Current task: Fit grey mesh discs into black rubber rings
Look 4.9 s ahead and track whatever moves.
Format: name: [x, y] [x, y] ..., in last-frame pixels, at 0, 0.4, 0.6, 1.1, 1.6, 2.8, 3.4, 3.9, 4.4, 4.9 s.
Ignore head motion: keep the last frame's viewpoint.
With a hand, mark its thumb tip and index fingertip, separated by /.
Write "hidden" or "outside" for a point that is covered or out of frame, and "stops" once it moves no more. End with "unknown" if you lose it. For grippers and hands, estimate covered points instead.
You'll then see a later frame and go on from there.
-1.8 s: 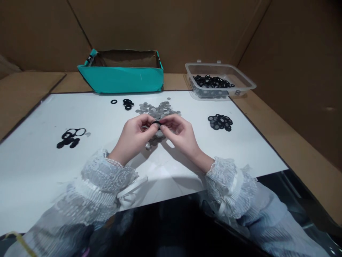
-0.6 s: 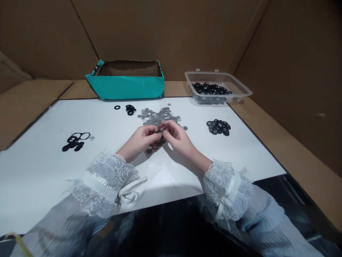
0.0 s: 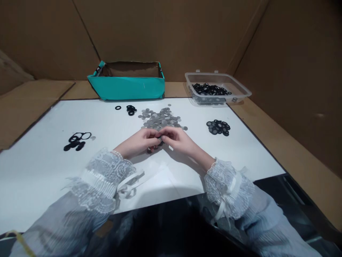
black rubber ring with mesh disc: [160, 139] [160, 140] [159, 134] [161, 141] [160, 134] [162, 143] [204, 116] [226, 122] hidden hidden
black rubber ring: [118, 108] [118, 108] [118, 108] [118, 108] [118, 108] [118, 108] [115, 107] [132, 113] [160, 122] [168, 122]
left hand: [164, 142]/[163, 142] [165, 140]/[163, 142] [164, 137]/[161, 140] [165, 143]/[164, 144] [164, 139]/[163, 140] [165, 144]/[165, 146] [123, 112]/[125, 112] [121, 110]/[116, 112] [161, 125]/[162, 120] [155, 129]/[158, 130]
right hand: [161, 137]/[156, 136] [161, 138]/[156, 137] [161, 137]/[158, 132] [161, 140]/[156, 137] [162, 137]/[157, 133] [165, 140]/[158, 140] [207, 116]/[205, 115] [225, 120]/[222, 119] [160, 121]/[162, 124] [165, 122]/[169, 126]

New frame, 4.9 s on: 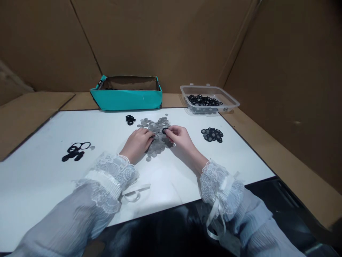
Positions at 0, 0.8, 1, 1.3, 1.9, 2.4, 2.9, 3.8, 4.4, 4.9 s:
black rubber ring: [165, 131] [160, 134] [160, 135] [161, 138] [159, 134] [161, 139] [158, 134] [157, 135] [159, 137] [159, 139]
left hand: [153, 138]/[156, 138] [159, 136]/[158, 132] [161, 137]/[160, 135] [161, 139]/[160, 139] [158, 136]/[157, 136] [160, 140]/[161, 140] [157, 136]/[159, 134] stops
right hand: [163, 131]/[167, 135] [158, 138]/[161, 138] [160, 138]/[162, 139] [160, 142]/[162, 144] [159, 137]/[162, 139] [160, 143]/[162, 145] [157, 137]/[161, 139] [156, 140]/[160, 142] [159, 140]/[161, 142] [157, 143]/[161, 143]

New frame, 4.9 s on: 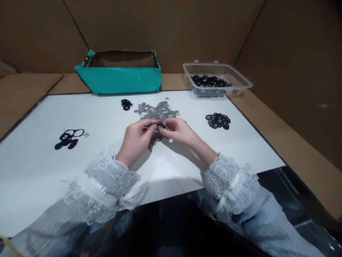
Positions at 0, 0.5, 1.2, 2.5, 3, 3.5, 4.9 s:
black rubber ring: [160, 127] [161, 126] [158, 127] [156, 125] [152, 123] stops
grey mesh disc: [160, 128] hidden hidden [156, 127] [152, 125] stops
left hand: [157, 125]/[161, 124] [160, 127]/[160, 128] [157, 126]/[160, 123] [154, 125]/[154, 125] stops
right hand: [158, 131]/[162, 131] [160, 129]/[163, 132] [157, 128]/[160, 127] [154, 127]/[160, 129] [154, 126]/[155, 130] [155, 125]/[155, 122] [154, 127]/[154, 122]

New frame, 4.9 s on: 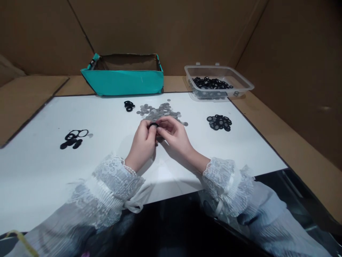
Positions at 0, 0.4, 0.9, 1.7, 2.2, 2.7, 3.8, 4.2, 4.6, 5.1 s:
black rubber ring: [154, 126] [156, 126] [159, 124] [163, 126] [161, 132] [162, 133] [162, 133] [163, 125] stops
grey mesh disc: [154, 127] [156, 128] [159, 126] hidden hidden hidden hidden [163, 127] stops
left hand: [154, 125]/[155, 128] [156, 127]/[156, 130] [157, 126]/[158, 122] [162, 132]/[165, 123] [162, 135]/[163, 130] [164, 137]/[167, 131] [163, 136]/[167, 129] [160, 128]/[160, 128] [157, 127]/[157, 127] [157, 127]/[160, 122]
right hand: [157, 129]/[156, 124] [160, 128]/[156, 125] [157, 128]/[161, 128] [160, 128]/[165, 130] [160, 133]/[167, 138] [160, 135]/[166, 138] [161, 134]/[165, 136] [160, 127]/[163, 127] stops

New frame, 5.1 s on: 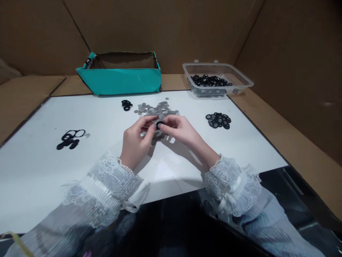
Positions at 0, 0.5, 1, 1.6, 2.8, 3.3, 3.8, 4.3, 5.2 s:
black rubber ring: [160, 125] [159, 130] [160, 132] [163, 130] [220, 114] hidden hidden hidden hidden
black rubber ring: hidden hidden hidden hidden [122, 106] [165, 116] [173, 112] [165, 118] [164, 125]
left hand: [155, 126]/[158, 121] [159, 132]/[163, 127] [161, 136]/[165, 129] [164, 133]/[164, 129] [128, 109]/[126, 108] [152, 113]/[156, 110] [153, 118]/[155, 117] [158, 119]/[161, 115] [163, 124]/[163, 124]
right hand: [157, 126]/[162, 128] [158, 131]/[162, 134] [159, 133]/[164, 135] [162, 132]/[167, 133] [219, 115]/[215, 112] [160, 114]/[167, 118] [170, 112]/[174, 116] [161, 120]/[167, 121] [162, 128]/[165, 130]

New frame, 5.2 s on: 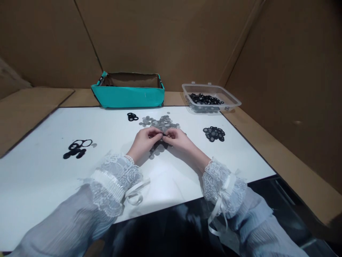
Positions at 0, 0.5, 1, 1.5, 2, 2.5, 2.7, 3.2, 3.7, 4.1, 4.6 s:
right hand: [162, 138]/[165, 140] [162, 134]/[166, 135] [162, 131]/[165, 134] [161, 137]/[164, 138] [161, 132]/[164, 134] [161, 135]/[164, 137] stops

